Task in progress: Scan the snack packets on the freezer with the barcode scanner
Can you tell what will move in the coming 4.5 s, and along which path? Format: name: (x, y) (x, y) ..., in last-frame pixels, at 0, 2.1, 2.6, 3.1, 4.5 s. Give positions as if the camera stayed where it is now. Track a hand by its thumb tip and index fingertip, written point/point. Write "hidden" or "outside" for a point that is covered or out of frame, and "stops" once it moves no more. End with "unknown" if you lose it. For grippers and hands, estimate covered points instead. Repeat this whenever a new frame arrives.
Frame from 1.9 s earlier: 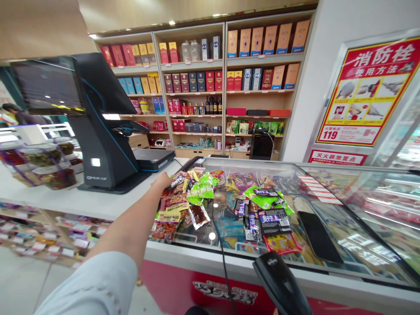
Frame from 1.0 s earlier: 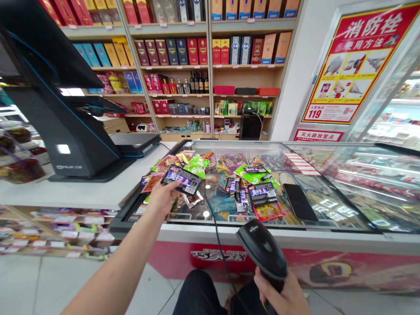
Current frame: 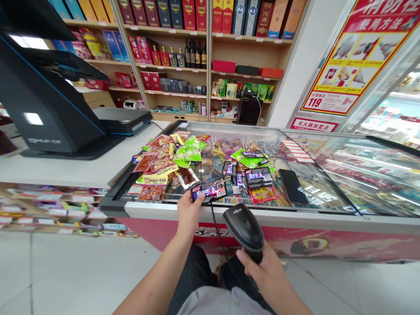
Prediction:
orange snack packet with yellow top: (152, 190) (149, 192) (159, 182) (208, 178) (217, 176)
left hand: (205, 192)/(202, 191) (146, 193)/(136, 189) (162, 189)/(156, 181) (211, 182)/(206, 176) (223, 182)/(215, 174)

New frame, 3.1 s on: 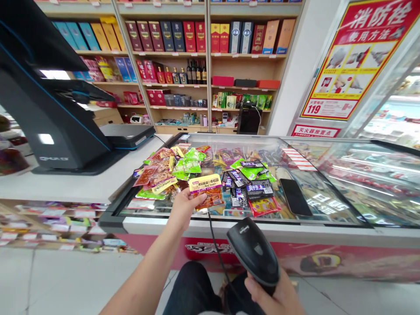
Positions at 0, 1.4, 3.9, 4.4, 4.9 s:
black barcode scanner: hidden (251, 243) hidden hidden (244, 228)
orange snack packet with yellow top: (206, 192) (215, 190) (247, 173) stops
left hand: (209, 196)/(205, 188) (221, 195)/(214, 187) (187, 197)/(188, 187) (173, 183)/(176, 183) (192, 193)/(190, 191)

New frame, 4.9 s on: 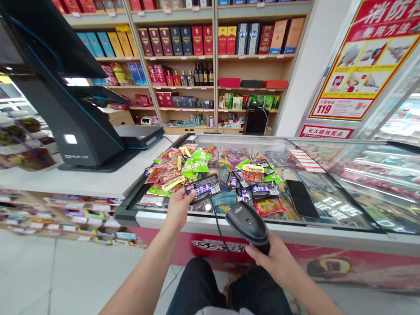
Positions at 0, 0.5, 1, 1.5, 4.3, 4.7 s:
black barcode scanner: (249, 226) (235, 213) (237, 215) (240, 223) (276, 237) (268, 239)
black and purple snack packet: (203, 188) (199, 191) (198, 195) (202, 199) (251, 168) (251, 168)
green snack packet: (196, 165) (196, 165) (196, 165) (196, 165) (203, 164) (205, 170)
left hand: (200, 191)/(197, 189) (198, 193)/(196, 191) (198, 195)/(195, 194) (200, 198)/(197, 196) (196, 158)/(195, 160) unknown
right hand: (243, 246)/(243, 241) (234, 233)/(235, 224) (235, 234)/(237, 226) (237, 243)/(238, 235) (268, 254)/(264, 268) (260, 257)/(260, 273)

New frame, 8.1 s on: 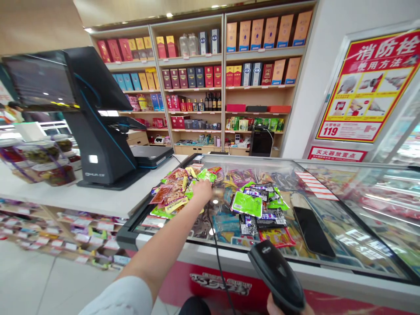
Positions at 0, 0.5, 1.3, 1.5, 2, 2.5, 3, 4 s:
black barcode scanner: hidden hidden (268, 280) (265, 280) (256, 280) (254, 279) (257, 277) (236, 271)
green snack packet: (195, 186) (201, 182) (204, 212) (204, 221) (209, 211) (214, 225) (216, 219) (215, 214)
left hand: (214, 193)/(211, 186) (201, 191)/(200, 191) (203, 213)/(202, 210) (203, 219)/(203, 213) (208, 215)/(205, 208) (214, 213)/(209, 210) (217, 211)/(215, 207) (209, 216)/(214, 213)

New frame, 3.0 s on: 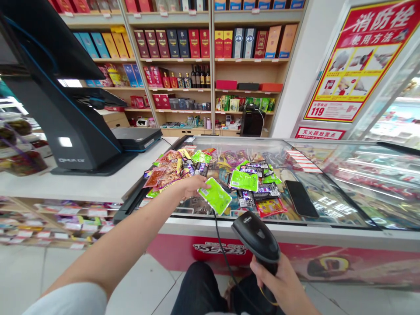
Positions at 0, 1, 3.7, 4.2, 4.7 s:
black barcode scanner: (257, 239) (236, 237) hidden (261, 237) (244, 234)
green snack packet: (215, 195) (216, 190) (252, 169) stops
orange snack packet with yellow top: hidden (187, 189) (192, 173) (209, 192) (210, 192)
left hand: (215, 189)/(212, 186) (208, 193)/(212, 191) (191, 173)/(193, 167) (207, 194)/(208, 186) (209, 192)/(209, 186)
right hand: (248, 260)/(255, 270) (231, 260)/(232, 253) unknown

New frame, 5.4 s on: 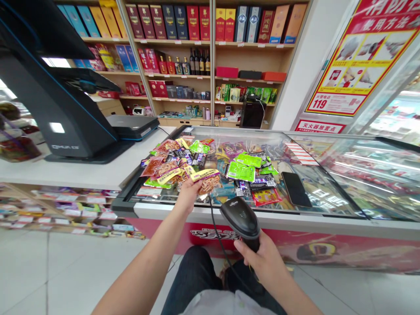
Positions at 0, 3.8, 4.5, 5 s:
black barcode scanner: (241, 220) hidden (251, 230) (233, 234)
green snack packet: (199, 147) (214, 190) (200, 177) hidden
left hand: (206, 181)/(206, 175) (212, 198)/(208, 190) (200, 173)/(201, 180) unknown

